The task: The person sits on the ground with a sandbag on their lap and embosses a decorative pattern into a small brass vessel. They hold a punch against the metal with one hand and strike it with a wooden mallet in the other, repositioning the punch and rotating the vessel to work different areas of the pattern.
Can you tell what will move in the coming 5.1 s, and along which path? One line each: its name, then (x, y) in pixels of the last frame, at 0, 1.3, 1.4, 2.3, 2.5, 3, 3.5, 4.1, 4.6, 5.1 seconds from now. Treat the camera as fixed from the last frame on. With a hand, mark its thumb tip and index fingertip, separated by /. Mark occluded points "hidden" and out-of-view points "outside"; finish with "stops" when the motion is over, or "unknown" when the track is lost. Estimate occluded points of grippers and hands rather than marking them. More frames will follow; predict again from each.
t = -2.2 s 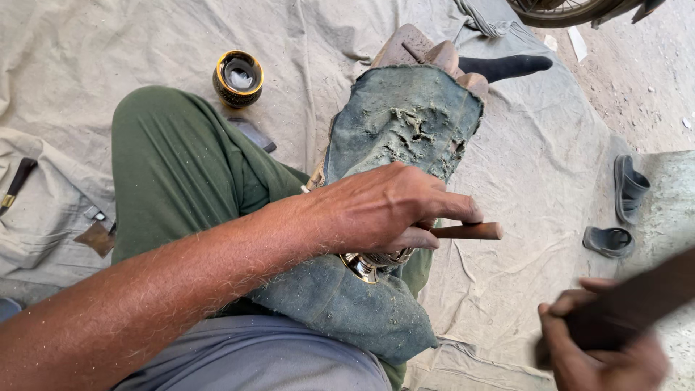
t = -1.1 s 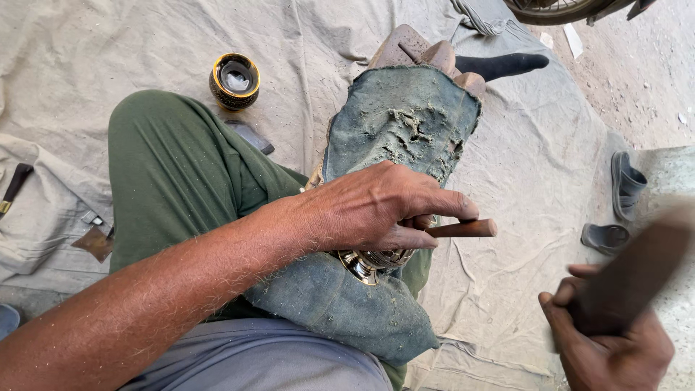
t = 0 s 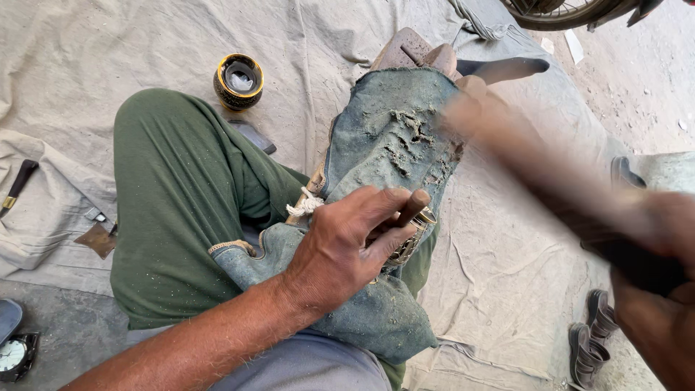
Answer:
dark wooden mallet: (565, 195) (604, 289) (615, 352) (418, 310) hidden hidden hidden hidden hidden hidden
thin brown engraving punch: (408, 213) (452, 233) (453, 235) (331, 240) (339, 266) (337, 253) (330, 282) (366, 228) (345, 243) (266, 250)
engraved brass vase: (402, 237) (402, 237) (402, 237) (402, 237) (402, 237) (386, 238) (396, 215) (392, 213) (394, 202) (381, 210)
wooden work support covered with torn denim: (388, 179) (388, 179) (388, 179) (388, 179) (388, 179) (388, 179) (388, 179) (381, 189) (370, 192) (362, 196)
left hand: (414, 231)/(411, 192) (424, 258)/(471, 221) (426, 258)/(471, 221) (353, 249)/(361, 225) (337, 328)/(342, 260) (330, 323)/(331, 253) (330, 330)/(341, 269) (358, 244)/(415, 196) (360, 238)/(410, 178) (306, 270)/(316, 207)
right hand: (589, 251)/(605, 239) (530, 322)/(560, 312) (543, 319)/(570, 322) (411, 301)/(419, 292) (444, 279)/(454, 269) (394, 217)/(411, 219) (401, 266)/(378, 232) (342, 329)/(375, 293) (343, 333)/(356, 321) (352, 371)/(368, 305)

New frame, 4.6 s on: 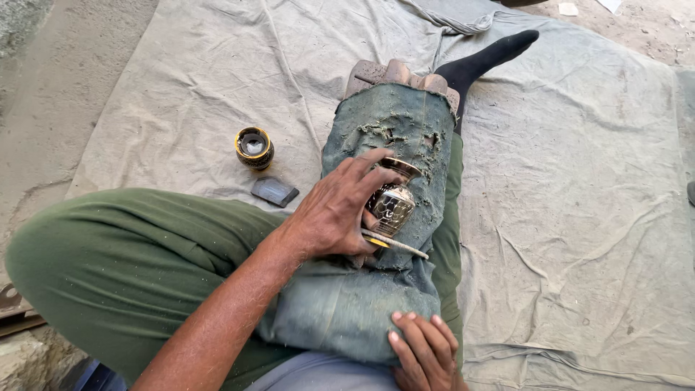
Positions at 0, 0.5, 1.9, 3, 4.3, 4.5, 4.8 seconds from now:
thin brown engraving punch: (356, 252) (287, 272) (347, 240) (340, 282) (348, 305) (346, 304) (354, 305)
engraved brass vase: (390, 204) (383, 215) (383, 215) (383, 226) (367, 221) stops
wooden work support covered with torn denim: (382, 204) (381, 211) (387, 187) stops
left hand: (373, 246)/(396, 179) (329, 284)/(321, 226) (364, 238)/(361, 203) (353, 274)/(353, 251) (362, 301)/(351, 286) (359, 301)/(348, 286) (366, 299)/(354, 285)
right hand: (392, 346)/(394, 328) (409, 384)/(412, 314) (432, 238)/(459, 197) (394, 198)/(388, 186) (387, 93)/(420, 61) (402, 69)/(422, 55) (416, 44)/(427, 34)

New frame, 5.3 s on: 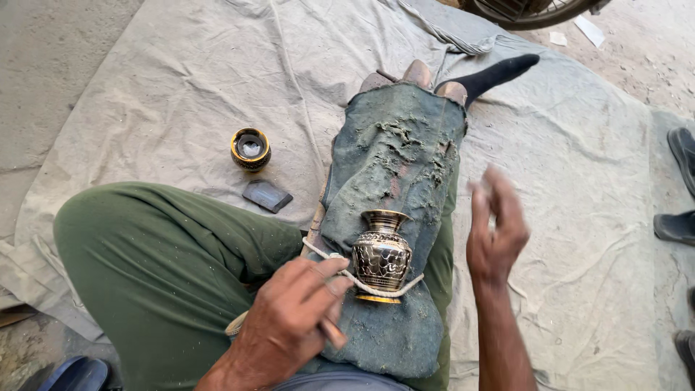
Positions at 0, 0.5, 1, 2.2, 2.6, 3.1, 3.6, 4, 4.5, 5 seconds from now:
dark wooden mallet: hidden hidden (516, 336) (535, 293) (587, 281) (543, 271) (602, 266) (509, 220) (488, 215) (560, 212)
thin brown engraving punch: (329, 329) (360, 241) (430, 243) (452, 257) (454, 250) (453, 245) (447, 240) (440, 238) (437, 233) (428, 228)
left hand: (340, 312)/(343, 275) (371, 263)/(376, 231) (418, 268)/(430, 246) (428, 275)/(459, 247) (429, 272)/(456, 239) (431, 261)/(454, 238) (431, 261)/(455, 226) (426, 263)/(452, 221) (426, 260)/(446, 214) (417, 257)/(434, 211)
right hand: (478, 195)/(489, 175) (414, 335)/(421, 333) (471, 358)/(491, 342) (527, 331)/(539, 311) (529, 327)/(541, 303) (536, 308)/(551, 283) (527, 280)/(550, 251) (520, 267)/(532, 239) (518, 258)/(533, 224) (534, 274)/(545, 239)

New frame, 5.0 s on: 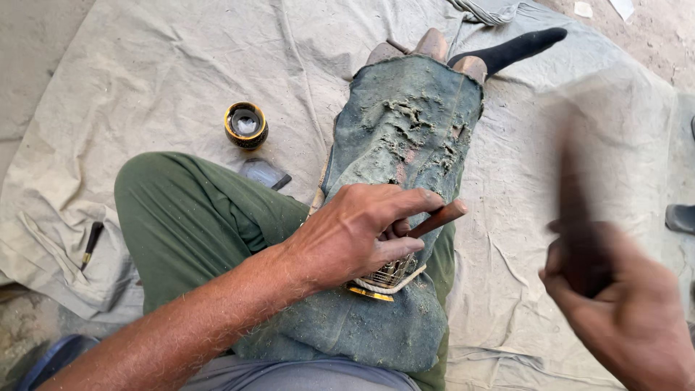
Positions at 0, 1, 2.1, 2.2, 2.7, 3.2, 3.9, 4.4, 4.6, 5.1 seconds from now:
dark wooden mallet: (578, 206) (528, 242) (617, 300) (528, 265) (622, 313) (448, 247) (525, 267) (426, 252) (475, 263) (598, 232)
thin brown engraving punch: (434, 220) (426, 228) (427, 229) (429, 238) (433, 235) (397, 152) (416, 220) (367, 158) (388, 181) (412, 229)
engraved brass vase: (386, 272) (386, 272) (386, 272) (386, 272) (386, 272) (379, 253) (382, 261) (372, 250) stops
left hand: (420, 251)/(442, 202) (415, 254)/(440, 210) (415, 259)/(442, 214) (415, 263)/(446, 219) (416, 262)/(444, 214) (408, 175)/(398, 141) (408, 253)/(420, 210) (390, 182)/(382, 156) (402, 211)/(398, 181) (409, 252)/(421, 211)
right hand: (543, 271)/(559, 234) (554, 289)/(563, 267) (551, 296)/(569, 265) (552, 297)/(570, 269) (552, 297)/(576, 280) (403, 302)/(415, 254) (482, 327)/(505, 282) (396, 319)/(404, 267) (427, 318)/(434, 284) (509, 306)/(534, 288)

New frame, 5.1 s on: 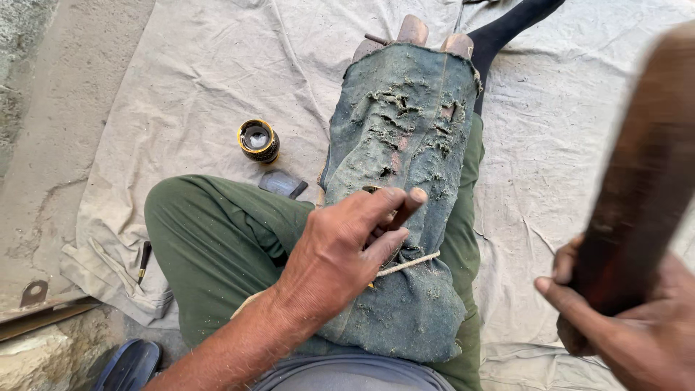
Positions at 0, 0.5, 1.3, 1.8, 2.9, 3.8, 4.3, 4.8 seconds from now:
dark wooden mallet: (632, 195) (518, 218) (595, 138) (465, 171) (562, 119) (431, 162) (560, 122) (533, 121)
thin brown engraving punch: (404, 212) (403, 211) (395, 207) (391, 206) (384, 200) stops
left hand: (405, 236)/(409, 193) (401, 237)/(401, 192) (399, 233)/(399, 187) (396, 230)/(394, 186) (389, 225)/(382, 181) stops
right hand: (539, 290)/(565, 266) (565, 265)/(568, 223) (552, 257)/(548, 212) (539, 241)/(541, 199) (511, 210)/(528, 176) (517, 233)/(516, 194) (512, 216)/(529, 191) (516, 230)/(524, 193)

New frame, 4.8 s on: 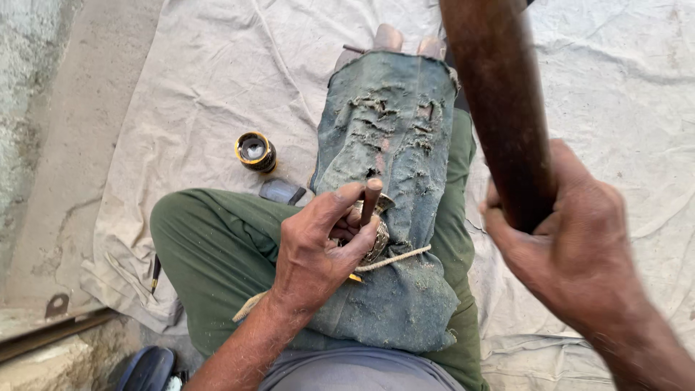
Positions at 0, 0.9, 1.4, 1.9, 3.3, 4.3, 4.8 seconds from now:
dark wooden mallet: (502, 114) (420, 134) (433, 172) (433, 222) (581, 262) (619, 186) (602, 144)
thin brown engraving punch: (369, 201) (370, 212) (321, 178) (353, 160) (417, 222) (413, 207) (408, 203)
engraved brass vase: (364, 236) (364, 236) (364, 236) (357, 237) (350, 251) stops
left hand: (373, 224)/(363, 185) (381, 231)/(371, 202) (354, 202)/(338, 179) (368, 174)/(362, 152) (400, 253)/(425, 208) (398, 236)/(417, 189) (398, 232)/(416, 184)
right hand: (495, 219)/(500, 184) (492, 233)/(487, 190) (455, 235)/(461, 216) (408, 288)/(416, 235) (600, 300)/(613, 274) (535, 226)/(549, 186) (525, 213)/(536, 164)

